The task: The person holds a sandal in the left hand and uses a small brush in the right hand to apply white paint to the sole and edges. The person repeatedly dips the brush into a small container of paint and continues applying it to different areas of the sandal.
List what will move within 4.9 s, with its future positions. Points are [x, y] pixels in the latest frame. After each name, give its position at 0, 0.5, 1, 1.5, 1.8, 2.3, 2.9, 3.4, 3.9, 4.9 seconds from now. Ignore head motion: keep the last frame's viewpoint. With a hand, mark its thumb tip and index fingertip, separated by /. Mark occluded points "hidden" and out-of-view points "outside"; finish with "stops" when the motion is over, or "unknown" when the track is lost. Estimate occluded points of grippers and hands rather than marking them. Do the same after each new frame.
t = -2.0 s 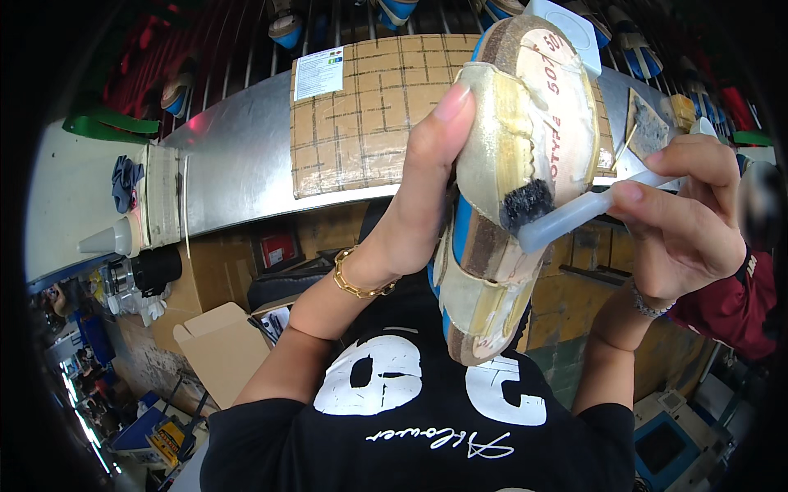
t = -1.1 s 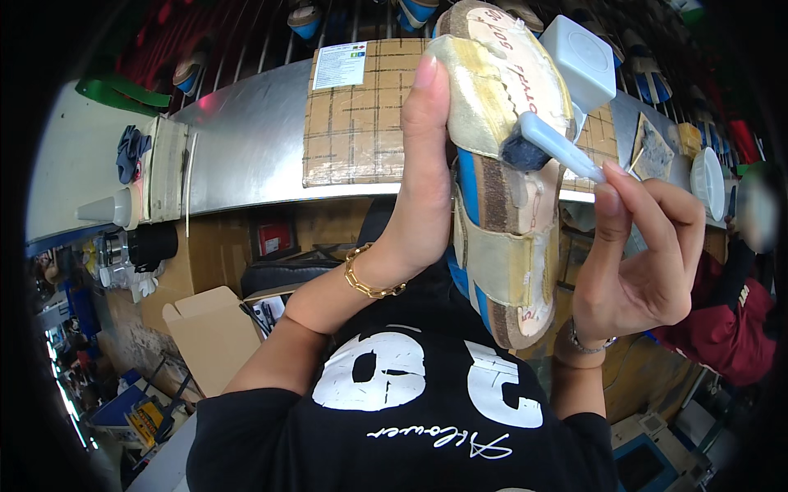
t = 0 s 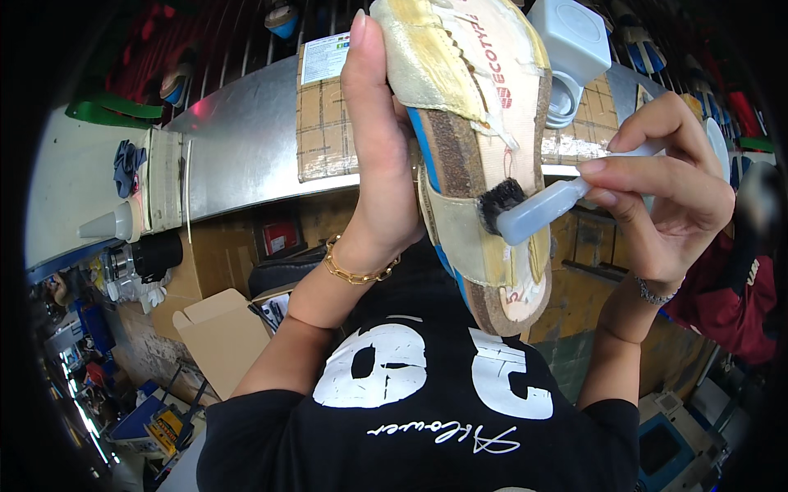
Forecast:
small pale-blue brush with black bristles: [564, 197] [559, 245] [566, 216] [575, 217] [533, 234] [529, 299] [513, 277] [464, 91] [545, 125] [582, 112]
gold-strap sandal on blue last: [478, 154] [469, 151] [375, 106] [372, 107] [408, 109] [453, 132] [456, 145] [370, 140] [207, 60] [204, 58]
left hand: [313, 41]/[449, 27] [369, 95]/[286, 35] [244, 126]/[200, 64] [188, 143]/[252, 32] [273, 82]/[265, 27] [383, 20]/[484, 23] [396, 25]/[491, 32] [266, 93]/[340, 66] [175, 68]/[200, 52] outside
right hand: [588, 203]/[588, 162] [578, 251]/[579, 212] [570, 228]/[588, 199] [571, 227]/[581, 196] [551, 252]/[555, 224] [546, 261]/[548, 245] [542, 275]/[533, 257] [510, 86]/[507, 69] [552, 136]/[554, 122] [601, 128]/[602, 114]

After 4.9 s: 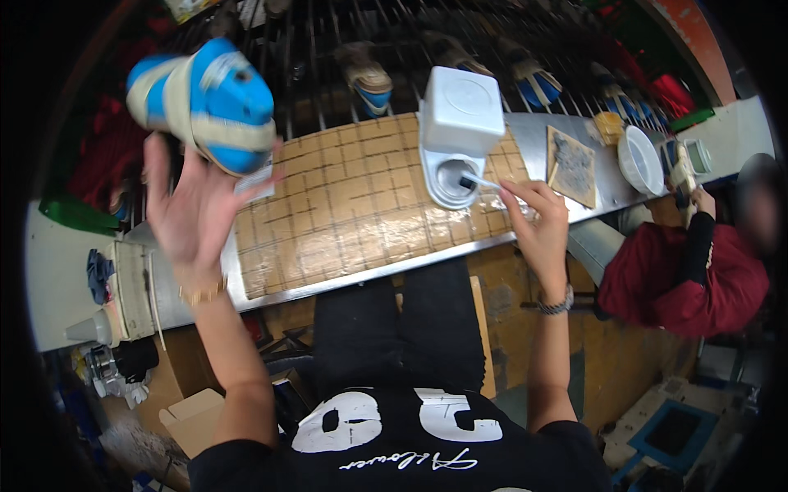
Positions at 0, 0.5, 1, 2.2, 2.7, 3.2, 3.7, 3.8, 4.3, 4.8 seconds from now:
small pale-blue brush with black bristles: [488, 184] [477, 189] [504, 167] [490, 261] [488, 270] [455, 251] [466, 316] [459, 335] [448, 272] [433, 318]
gold-strap sandal on blue last: [203, 108] [230, 246] [358, 280] [439, 271] [426, 269] [412, 251] [405, 253] [402, 251] [382, 239] [381, 241]
left hand: [156, 139]/[221, 99] [135, 321]/[203, 162] [376, 267]/[304, 217] [375, 290]/[337, 224] [376, 284]/[329, 219] [370, 271]/[312, 208] [364, 269]/[298, 210] [362, 266]/[295, 208] [364, 240]/[278, 193] [346, 222]/[256, 189]
right hand: [508, 195]/[508, 180] [495, 193]/[496, 185] [521, 184]/[523, 167] [513, 259]/[512, 235] [510, 270]/[509, 240] [494, 264]/[497, 237] [487, 312]/[487, 289] [480, 329]/[480, 309] [474, 286]/[474, 262] [455, 316]/[457, 298]

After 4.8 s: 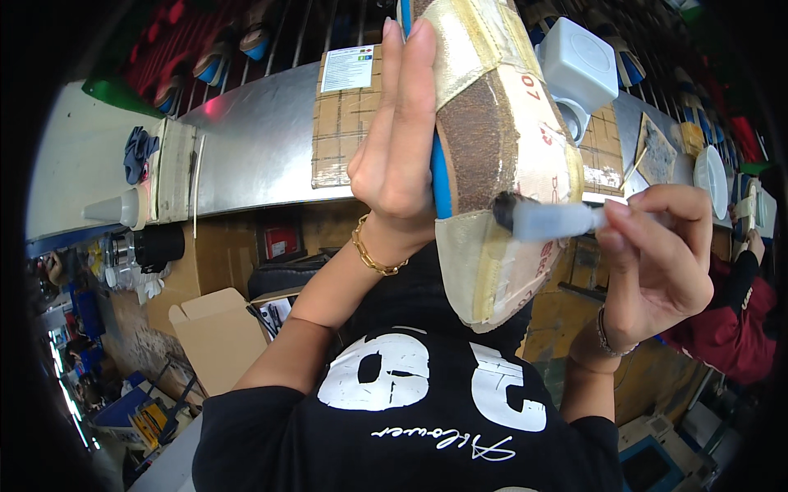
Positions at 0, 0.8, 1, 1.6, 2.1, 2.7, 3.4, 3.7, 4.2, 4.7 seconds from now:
small pale-blue brush with black bristles: [569, 220] [551, 293] [548, 253] [524, 307] [553, 262] [598, 144] [593, 130] [600, 153] [612, 155] [591, 204]
gold-strap sandal on blue last: [495, 148] [493, 170] [483, 149] [463, 160] [457, 172] [431, 129] [447, 168] [521, 174] [542, 178] [541, 189]
left hand: [491, 102]/[416, 29] [479, 111]/[412, 34] [469, 107]/[411, 35] [466, 122]/[439, 50] [480, 125]/[461, 60] [402, 130]/[396, 88] [384, 99]/[463, 111] [475, 97]/[531, 126] [502, 139]/[535, 162] [485, 109]/[565, 145]
right hand: [584, 227]/[607, 199] [566, 290]/[582, 253] [554, 276]/[571, 249] [538, 282]/[551, 264] [555, 258]/[570, 232] [610, 161]/[612, 148] [605, 138]/[601, 135] [621, 167]/[636, 146] [629, 167]/[645, 143] [609, 207]/[626, 176]

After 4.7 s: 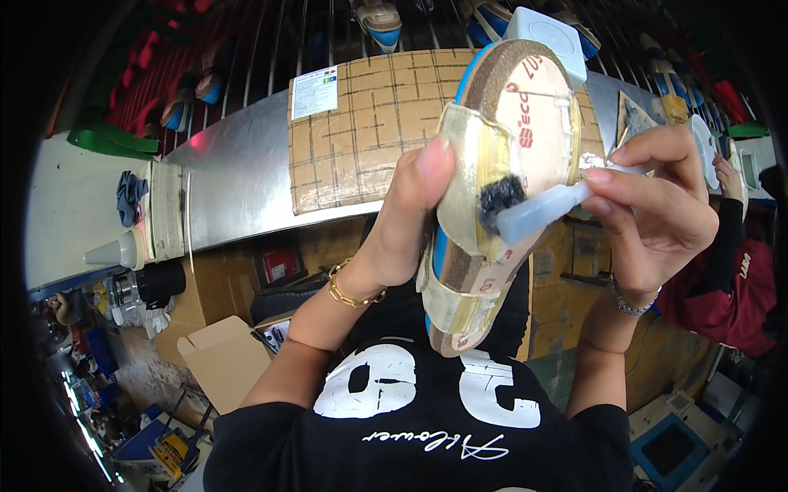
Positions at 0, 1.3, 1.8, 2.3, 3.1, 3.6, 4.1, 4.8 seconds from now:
small pale-blue brush with black bristles: [557, 204] [539, 179] [531, 225] [521, 268] [503, 248] [493, 274] [500, 294] [501, 298]
gold-strap sandal on blue last: [499, 197] [470, 192] [453, 191] [440, 188] [340, 155] [353, 153] hidden hidden
left hand: [417, 130]/[527, 143] [333, 81]/[483, 67] [316, 72]/[466, 54] [339, 55]/[424, 33] [181, 194]/[231, 88] [199, 146]/[266, 61] unknown
right hand: [579, 203]/[590, 169] [562, 177]/[567, 146] [556, 226]/[553, 184] [549, 271]/[541, 230] [522, 255]/[526, 223] [522, 259]/[517, 234] [516, 279]/[512, 252] [524, 287]/[515, 266]

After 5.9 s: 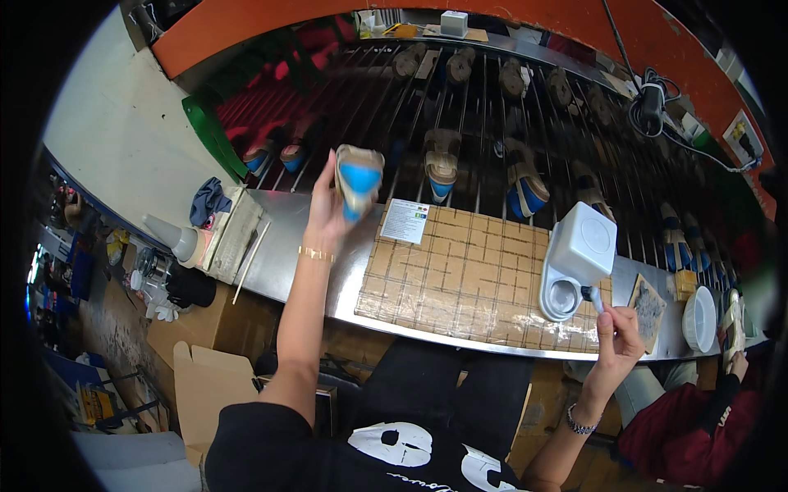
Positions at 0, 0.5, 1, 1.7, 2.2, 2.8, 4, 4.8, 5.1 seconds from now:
small pale-blue brush with black bristles: [597, 301] [565, 311] [590, 311] [574, 309] [581, 342] [594, 328] [568, 346] [541, 406] [551, 395]
gold-strap sandal on blue last: [358, 180] [365, 155] stops
gold-strap sandal on blue last: [441, 162] [441, 162] [390, 141] [355, 252] [498, 345] [513, 356] [511, 335] stops
left hand: [330, 154]/[370, 161] [447, 133]/[429, 129] [381, 145]/[429, 152] [346, 287]/[350, 224] [497, 335]/[496, 291] [496, 346]/[510, 314] [495, 317]/[506, 285] [501, 318]/[499, 272] [510, 324]/[501, 271]
right hand: [591, 318]/[598, 308] [567, 322]/[566, 310] [601, 328]/[605, 314] [585, 316]/[579, 316] [596, 350]/[607, 337] [610, 339]/[620, 324] [587, 364]/[596, 346] [555, 409]/[567, 390] [575, 384]/[584, 363]

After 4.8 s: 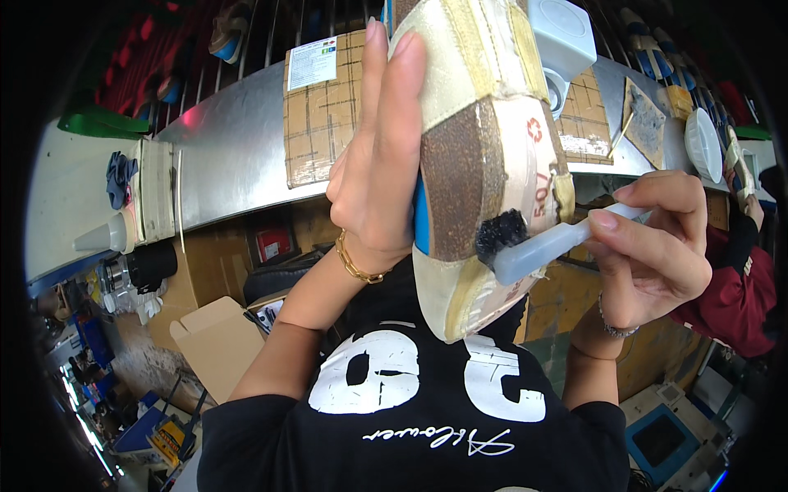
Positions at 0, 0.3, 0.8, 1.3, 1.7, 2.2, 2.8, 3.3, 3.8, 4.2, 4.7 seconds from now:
small pale-blue brush with black bristles: [557, 242] [570, 222] [571, 212] [522, 176] [544, 216] [529, 279] [514, 310] [519, 270] [520, 258] [530, 244] [506, 244]
gold-strap sandal on blue last: [483, 154] [483, 152] [476, 145] [463, 136] [473, 138] [476, 155] [451, 129] [441, 138] [431, 159] [425, 169] [420, 137]
left hand: [452, 114]/[417, 40] [471, 121]/[423, 40] [480, 111]/[400, 27] [468, 106]/[364, 28] [474, 104]/[389, 21] [459, 109]/[391, 29] [438, 89]/[352, 11] [428, 101]/[397, 24] [454, 111]/[427, 35] [457, 126]/[433, 46] [422, 94]/[378, 21]
right hand: [579, 245]/[593, 211] [603, 200]/[611, 163] [601, 174]/[606, 146] [565, 196]/[570, 163] [558, 223]/[577, 187] [549, 275]/[558, 245] [553, 289]/[553, 281] [537, 267]/[540, 241] [545, 243]/[560, 216] [553, 239]/[555, 207] [541, 260]/[542, 234]

